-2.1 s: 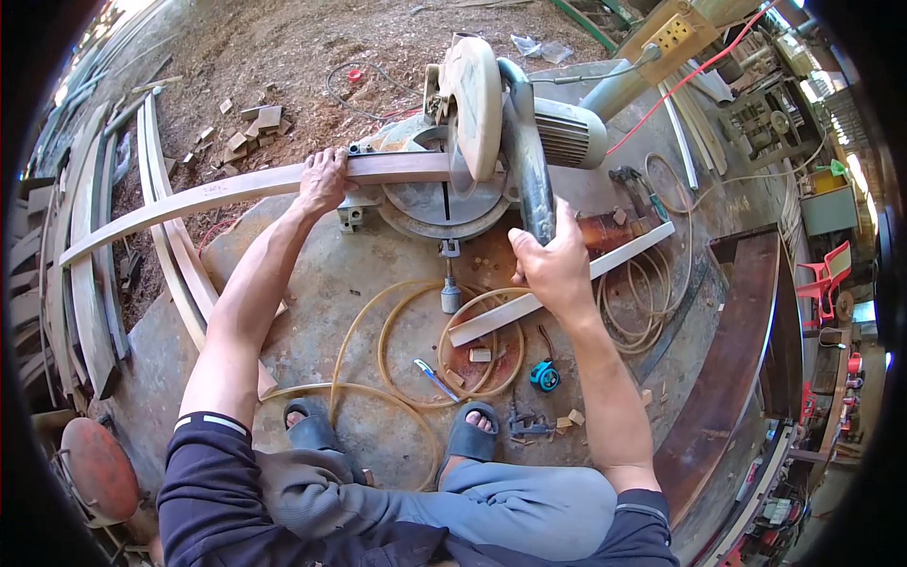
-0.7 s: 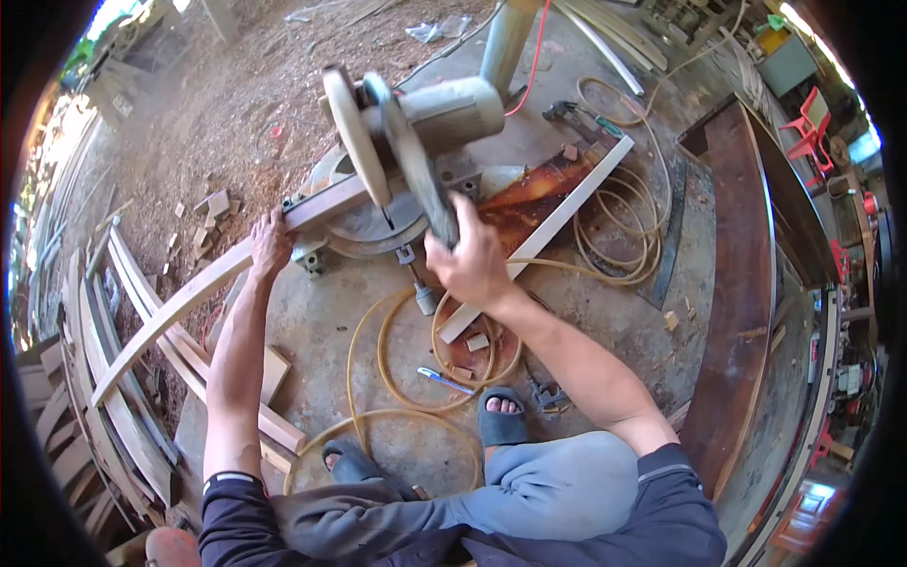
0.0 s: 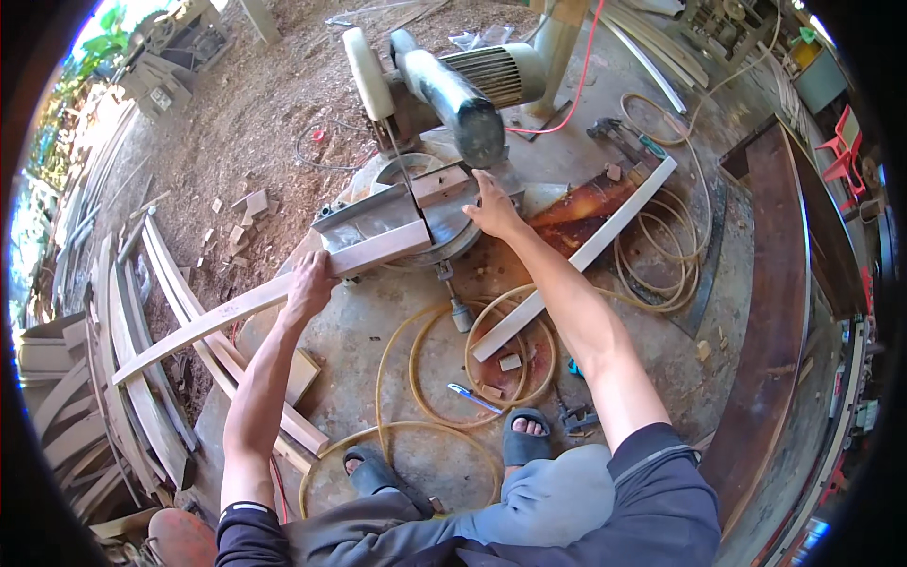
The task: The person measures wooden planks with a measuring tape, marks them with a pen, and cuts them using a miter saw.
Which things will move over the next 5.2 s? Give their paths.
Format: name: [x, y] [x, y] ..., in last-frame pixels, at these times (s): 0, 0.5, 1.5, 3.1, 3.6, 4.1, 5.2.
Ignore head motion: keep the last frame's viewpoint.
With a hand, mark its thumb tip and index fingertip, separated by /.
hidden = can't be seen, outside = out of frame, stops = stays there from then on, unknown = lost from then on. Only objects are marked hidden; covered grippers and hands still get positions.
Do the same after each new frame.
long curved pale wooden plank: [269, 295] [267, 297] [271, 292] [310, 431] [242, 416] [152, 532] [446, 364]
small wooden offcut block: [439, 184] [452, 219] hidden hidden hidden hidden hidden
left hand: [335, 281]/[326, 257] [343, 283]/[331, 258] [246, 288]/[252, 301] [128, 459]/[130, 426] unknown
right hand: [463, 207]/[478, 169] [466, 235]/[482, 221] [475, 380]/[477, 384] [626, 339]/[609, 330] [518, 351]/[518, 361] [712, 284]/[680, 295] [724, 191]/[677, 179]

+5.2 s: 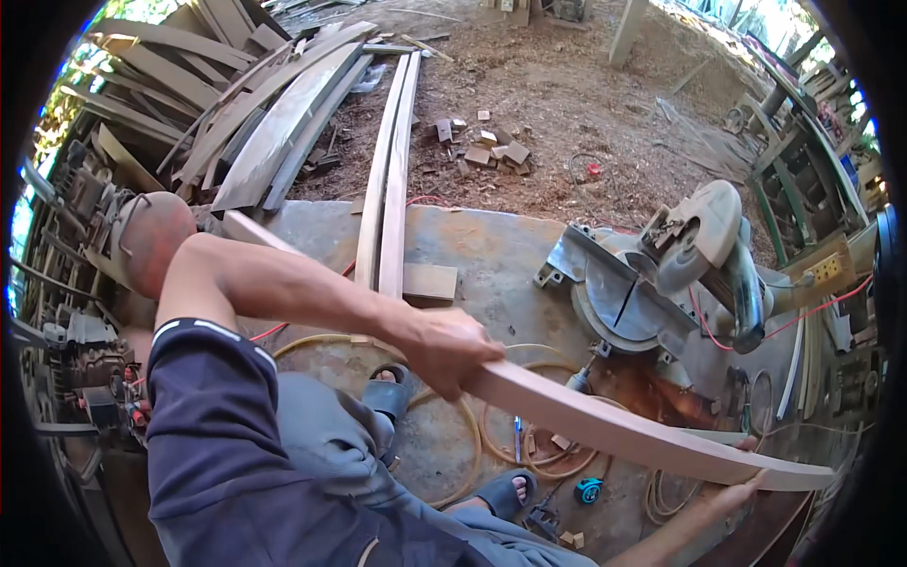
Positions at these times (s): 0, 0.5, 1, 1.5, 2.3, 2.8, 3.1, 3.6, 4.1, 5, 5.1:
long curved pale wooden plank: [531, 397] [498, 322] [500, 242] [480, 225] stops
teal tape measure: [588, 490] [588, 490] [587, 489] [585, 488] [534, 441] [637, 465] [591, 444] [660, 469] [641, 463] [605, 401] [612, 401]
left hand: [453, 386]/[487, 364] [365, 211]/[388, 198] [457, 215]/[471, 202] [473, 285]/[490, 265] [529, 435]/[521, 432] [395, 198]/[400, 206] [477, 282]/[485, 297] [375, 182]/[383, 187] [390, 177]/[397, 182] [422, 195]/[421, 199] [419, 196]/[419, 202]
right hand: [770, 470]/[757, 442] [689, 455]/[674, 437] [601, 356]/[589, 362] [573, 490]/[598, 483] [527, 431]/[540, 428] [635, 461]/[637, 461] [593, 429]/[597, 431] [660, 467]/[662, 467] [641, 453]/[643, 455] [603, 385]/[605, 390] [606, 381]/[609, 386]

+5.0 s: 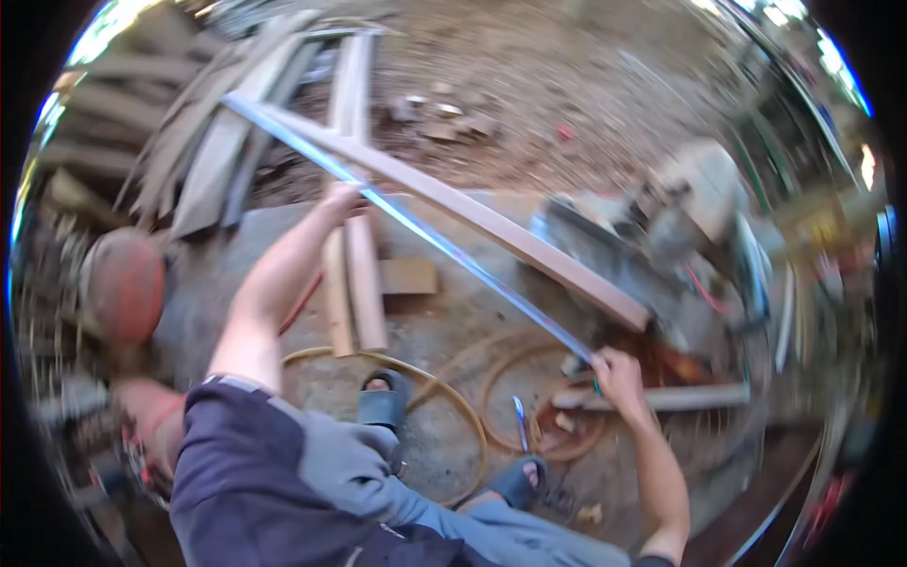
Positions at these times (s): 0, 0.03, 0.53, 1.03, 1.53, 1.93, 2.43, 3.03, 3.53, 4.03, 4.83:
teal tape measure: [599, 374] [608, 372] [662, 318] [653, 320] stops
blue and white pen: [520, 421] [520, 421] [520, 421] [520, 421] [520, 421] [516, 401] [570, 366] [634, 301] [632, 301] [630, 300] [654, 310]
left hand: [368, 183]/[368, 188] [365, 186]/[366, 192] [514, 253]/[531, 229] [566, 281]/[582, 261] stops
right hand: [595, 358]/[598, 362] [598, 353]/[601, 357] [640, 306]/[651, 314] [650, 305]/[656, 310] [512, 433]/[531, 424] [519, 414]/[531, 404] [560, 370]/[559, 373] [613, 291]/[610, 291] [609, 291]/[611, 293] [609, 291]/[609, 292] [629, 323]/[653, 311]

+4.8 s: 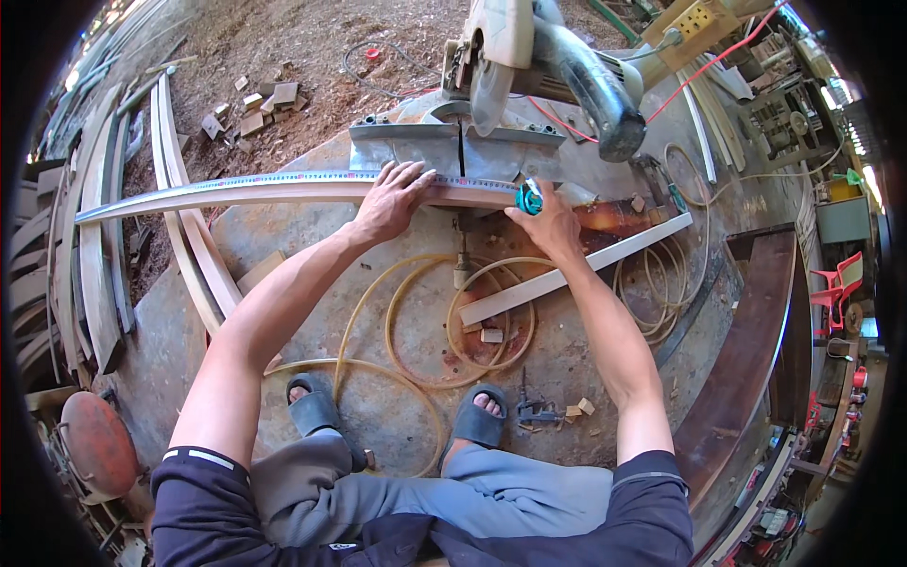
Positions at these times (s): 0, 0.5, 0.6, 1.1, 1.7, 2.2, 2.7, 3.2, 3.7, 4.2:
long curved pale wooden plank: [295, 190] [295, 190] [295, 190] [295, 190] [288, 186] [290, 150] [283, 146] stops
miter saw: [490, 74] [490, 74] [490, 74] [490, 74] [490, 74] [490, 74] [488, 94] [489, 103] [488, 109] [488, 111]
teal tape measure: [529, 198] [479, 289] [473, 296] [431, 339] [404, 363] stops
blue and white pen: [533, 186] [479, 277] [473, 284] [430, 326] [437, 347] stops
left hand: [421, 198]/[429, 173] [351, 284]/[335, 284] [352, 293]/[335, 298] [374, 337]/[370, 330] [337, 202]/[329, 173] [354, 158]/[346, 122] [358, 158]/[356, 125] stops
right hand: [514, 211]/[537, 187] [465, 308]/[486, 278] [460, 318]/[482, 289] [417, 359]/[445, 333] [438, 337]/[446, 326] [611, 77]/[631, 77] [545, 162]/[561, 135] [544, 179]/[558, 146] [537, 194]/[556, 158] [536, 199]/[557, 160]

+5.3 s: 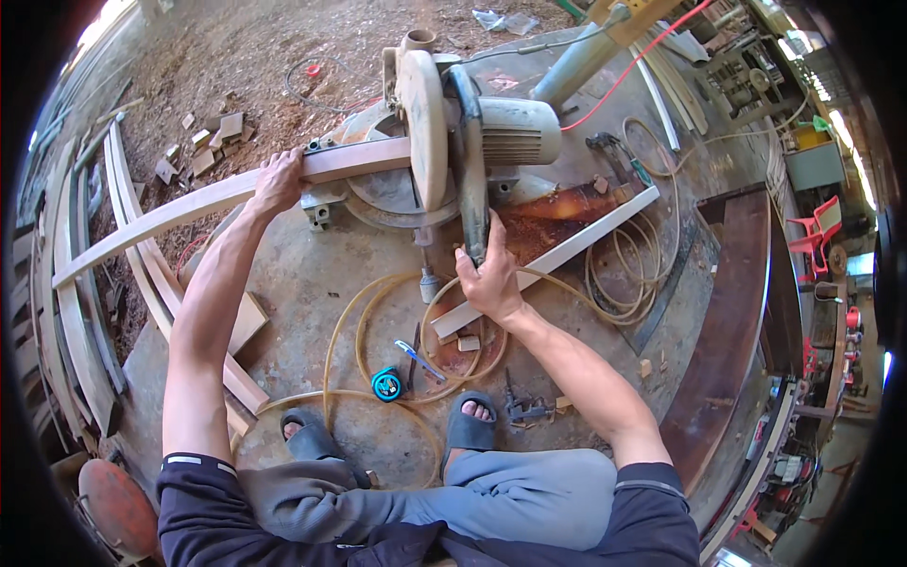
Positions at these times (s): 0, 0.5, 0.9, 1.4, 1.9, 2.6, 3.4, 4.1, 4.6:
long curved pale wooden plank: [244, 187] [217, 232] [224, 319] [240, 328] [168, 296] [138, 315] [144, 325] [132, 309] [132, 309]
miter saw: [432, 139] [419, 73] [426, 86] stops
left hand: [306, 185]/[301, 156] [307, 229]/[298, 200] [355, 333]/[350, 309] [388, 390]/[401, 361] [199, 352]/[208, 329] [202, 401]/[187, 402] [199, 410]/[227, 415] [221, 346]/[215, 340] [282, 390]/[283, 380]
right hand: [464, 253]/[490, 207] [570, 142]/[527, 140] [441, 338]/[444, 298] [462, 405]/[480, 382] [428, 417]/[428, 406] [436, 392]/[437, 388] [530, 413]/[533, 415] [510, 479]/[520, 492] [539, 465]/[543, 482]

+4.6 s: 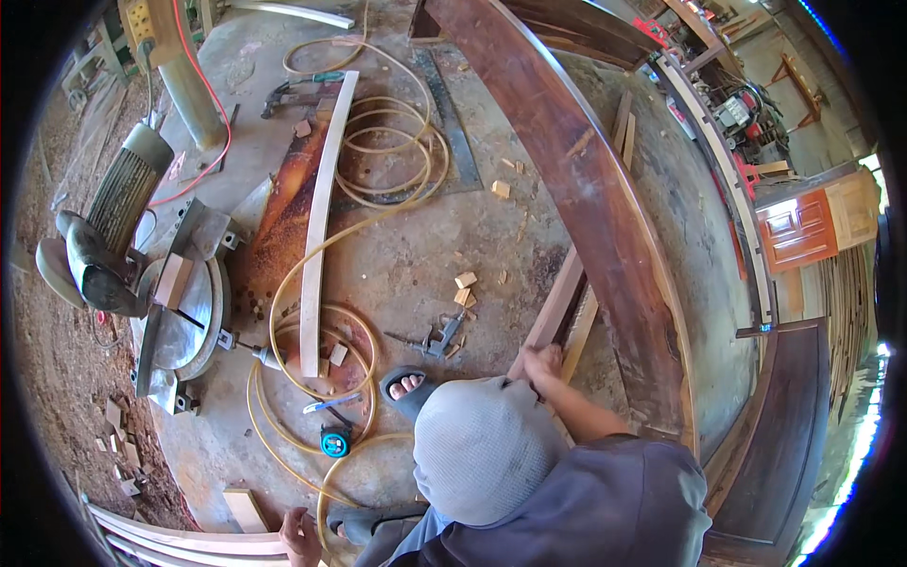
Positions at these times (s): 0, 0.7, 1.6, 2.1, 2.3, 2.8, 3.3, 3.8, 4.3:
reddish-brown plank with dark streak: [561, 298] [511, 241] [333, 387] [310, 442] [309, 454] [302, 499] [270, 463] [228, 432] [229, 456]
left hand: [307, 516]/[301, 508] [347, 473]/[334, 454] [242, 499]/[255, 498] [317, 439]/[300, 426] [315, 484]/[302, 466] outside/[256, 565] [263, 521]/[224, 501] [223, 523]/[201, 510] [228, 508]/[206, 495]
right hand: [525, 346]/[548, 350] [488, 260]/[481, 264] [474, 225]/[458, 235] [390, 322]/[383, 344] [454, 266]/[429, 282] [460, 215]/[446, 228] [321, 323]/[306, 327] [330, 335]/[333, 338] [261, 244]/[258, 220]

